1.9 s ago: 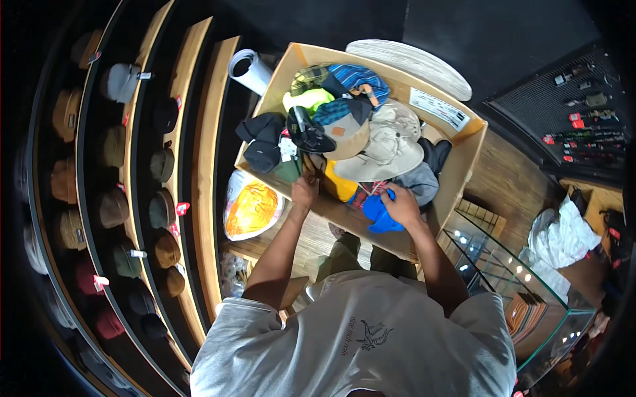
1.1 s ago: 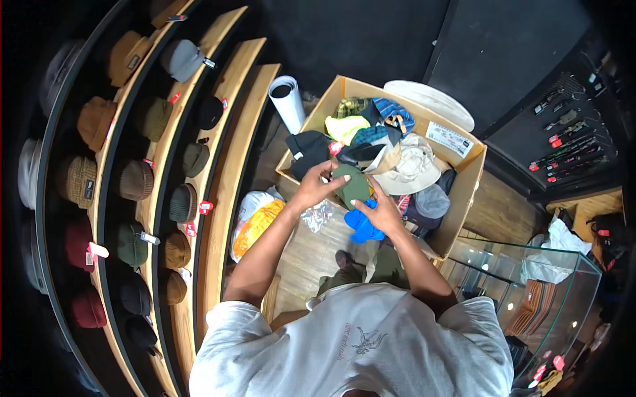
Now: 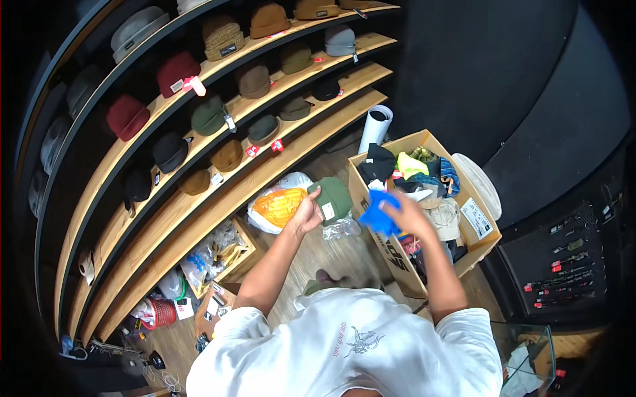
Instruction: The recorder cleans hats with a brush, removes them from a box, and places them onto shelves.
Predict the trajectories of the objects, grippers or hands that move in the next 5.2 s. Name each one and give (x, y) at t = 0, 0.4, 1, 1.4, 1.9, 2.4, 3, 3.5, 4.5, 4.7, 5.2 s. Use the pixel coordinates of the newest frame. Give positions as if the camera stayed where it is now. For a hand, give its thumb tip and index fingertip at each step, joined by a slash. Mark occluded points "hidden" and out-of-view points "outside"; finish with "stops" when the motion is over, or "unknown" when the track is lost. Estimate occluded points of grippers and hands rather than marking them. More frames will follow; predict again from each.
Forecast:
green knit beanie: (332, 198) (315, 201) (229, 239) (219, 253) (205, 254) (185, 271) (166, 293) (165, 308) (184, 317) (183, 310) (205, 280)
bright blue cloth: (381, 214) (344, 246) (265, 262) (239, 295) (207, 254) (184, 240) (137, 281) (200, 313) (206, 326) stops
small dark brush: hidden hidden hidden hidden hidden hidden hidden hidden (230, 297) (213, 301) (204, 276)
left hand: (319, 186)/(335, 187) (295, 191)/(315, 189) (214, 233)/(233, 227) (201, 250)/(218, 242) (187, 251)/(205, 242) (168, 271)/(182, 260) (155, 290)/(166, 284) (159, 311)/(164, 305) (178, 319)/(185, 315) (177, 309)/(185, 304) (193, 278)/(206, 273)
right hand: (386, 203)/(392, 192) (346, 231)/(348, 218) (282, 248)/(283, 233) (248, 283)/(250, 272) (256, 262)/(259, 255) (205, 258)/(205, 246) (161, 282)/(161, 273) (206, 311)/(212, 303) (226, 303)/(234, 297) (210, 296)/(218, 295) (209, 285)/(209, 273)

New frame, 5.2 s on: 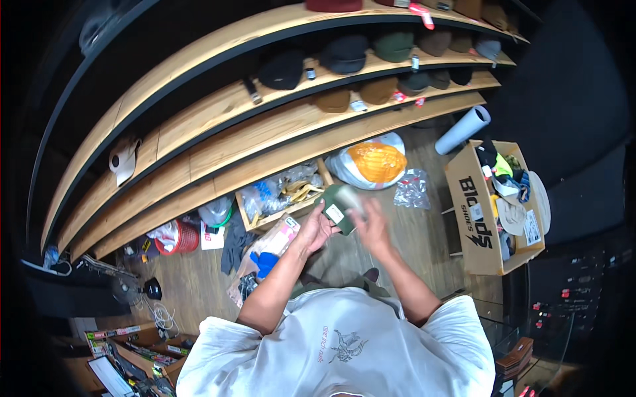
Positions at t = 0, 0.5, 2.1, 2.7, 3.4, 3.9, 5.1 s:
green knit beanie: (340, 207) (405, 202) (251, 248) (299, 215) (473, 200) (501, 195) (502, 195)
small dark brush: (350, 201) (433, 189) (294, 244) (305, 251) hidden hidden hidden
left hand: (322, 201)/(339, 200) (383, 196)/(396, 198) (240, 248)/(248, 246) (290, 208)/(299, 208) (466, 187)/(469, 192) (496, 180)/(499, 186) (500, 179)/(500, 185)
right hand: (355, 213)/(360, 199) (430, 198)/(437, 188) (294, 251)/(299, 241) (308, 254)/(311, 246) (490, 238)/(492, 236) (495, 255)/(495, 254) (476, 251)/(477, 253)

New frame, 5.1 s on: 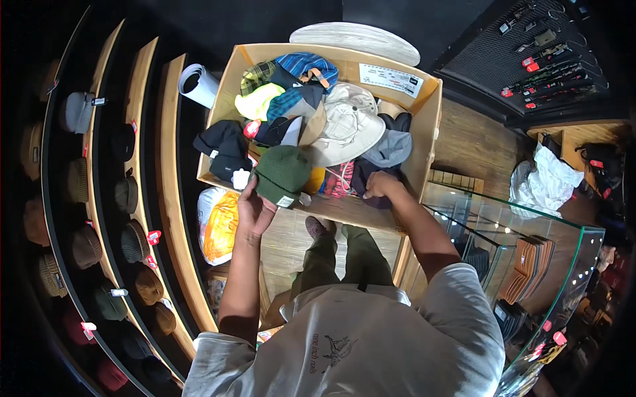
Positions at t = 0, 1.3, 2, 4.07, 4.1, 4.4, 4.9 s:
green knit beanie: (282, 175) (231, 195) (244, 195) (230, 394) (229, 392) (219, 382) (200, 350)
large wooden brush: hidden hidden hidden (201, 386) (204, 384) (209, 374) (214, 362)
beige bucket hat: (345, 130) (347, 99) (375, 108) stops
grey cap: (389, 148) (389, 148) (384, 116) hidden hidden hidden (374, 222)
left hand: (249, 181)/(264, 170) (203, 210)/(213, 196) (220, 207)/(231, 194) outside/(222, 393) outside/(220, 391) (218, 385)/(210, 377) (204, 359)/(199, 351)
right hand: (362, 192)/(367, 185) (345, 141)/(365, 120) (389, 116)/(395, 104) (208, 393)/(192, 378) (214, 390)/(196, 376) (213, 377)/(204, 368) (217, 359)/(204, 355)

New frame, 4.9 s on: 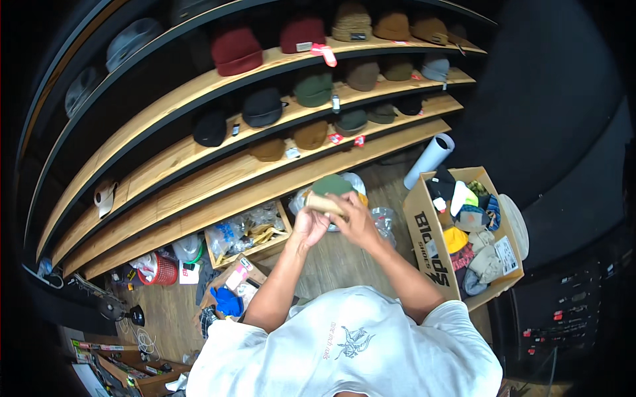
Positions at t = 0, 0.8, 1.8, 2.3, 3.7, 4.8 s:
green knit beanie: (331, 191) (384, 203) (365, 204) (371, 201) stops
large wooden brush: (326, 205) (421, 203) (377, 209) (386, 213) (412, 216) (365, 211)
left hand: (312, 193)/(327, 189) (364, 194)/(382, 195) (364, 209)/(368, 198) (368, 208)/(372, 196) (361, 216)/(363, 204) (352, 198)/(368, 200)
right hand: (339, 210)/(340, 194) (410, 215)/(418, 202) (373, 219)/(385, 206) (386, 222)/(396, 209) (405, 224)/(416, 218) (379, 220)/(385, 207)

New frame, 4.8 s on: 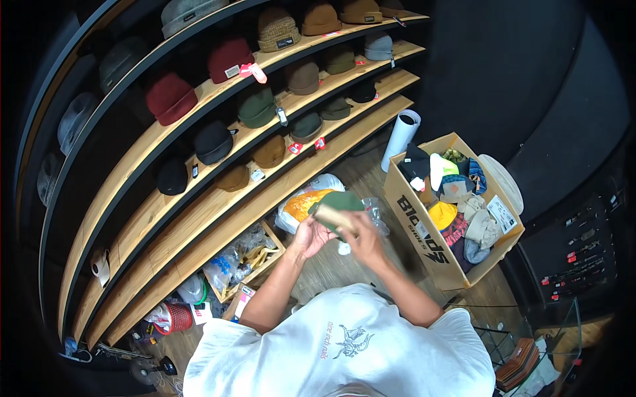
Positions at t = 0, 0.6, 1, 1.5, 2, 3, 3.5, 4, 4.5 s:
green knit beanie: (340, 210) (345, 213) (354, 212) (367, 210) (376, 217) (344, 224) (342, 234) (347, 236) (345, 229)
large wooden brush: (335, 218) (376, 204) (361, 218) (408, 201) (386, 224) (348, 230) (385, 219) (393, 213) (364, 221)
left hand: (320, 208)/(337, 206) (329, 204)/(347, 203) (336, 213)/(353, 208) (345, 212)/(361, 203) (360, 210)/(375, 208) (323, 211)/(346, 210) (324, 219)/(346, 217) (322, 214)/(348, 218) (327, 213)/(348, 214)
right hand: (351, 224)/(355, 209) (378, 218)/(384, 203) (375, 225)/(378, 209) (406, 213)/(412, 201) (396, 234)/(402, 219) (360, 239)/(366, 224) (378, 232)/(388, 219) (393, 227)/(404, 213) (366, 239)/(373, 224)

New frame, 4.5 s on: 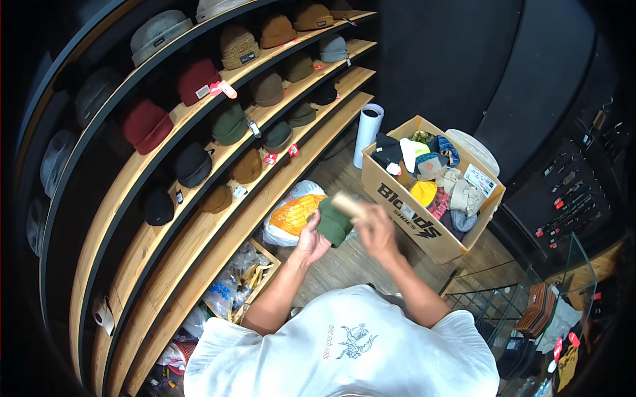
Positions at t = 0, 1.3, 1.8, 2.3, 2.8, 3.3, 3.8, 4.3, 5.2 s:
green knit beanie: (335, 221) (331, 223) (326, 226) (330, 229) (329, 228) (327, 232) (325, 223) (339, 213) (343, 227)
large wooden brush: (352, 208) (334, 220) (334, 229) (371, 206) (339, 224) (376, 203) (346, 216) (354, 202) (367, 189)
left hand: (315, 210)/(335, 207) (311, 216)/(325, 210) (309, 222)/(323, 217) (308, 222)/(324, 216) (310, 223)/(327, 220) (304, 222)/(320, 217) (311, 228)/(322, 220) (304, 221)/(299, 212) (336, 219)/(336, 210)
right hand: (358, 224)/(360, 209) (347, 227)/(350, 212) (347, 233)/(349, 219) (372, 216)/(376, 203) (351, 232)/(354, 219) (376, 212)/(377, 206) (352, 220)/(344, 218) (361, 212)/(355, 202) (369, 206)/(369, 191)

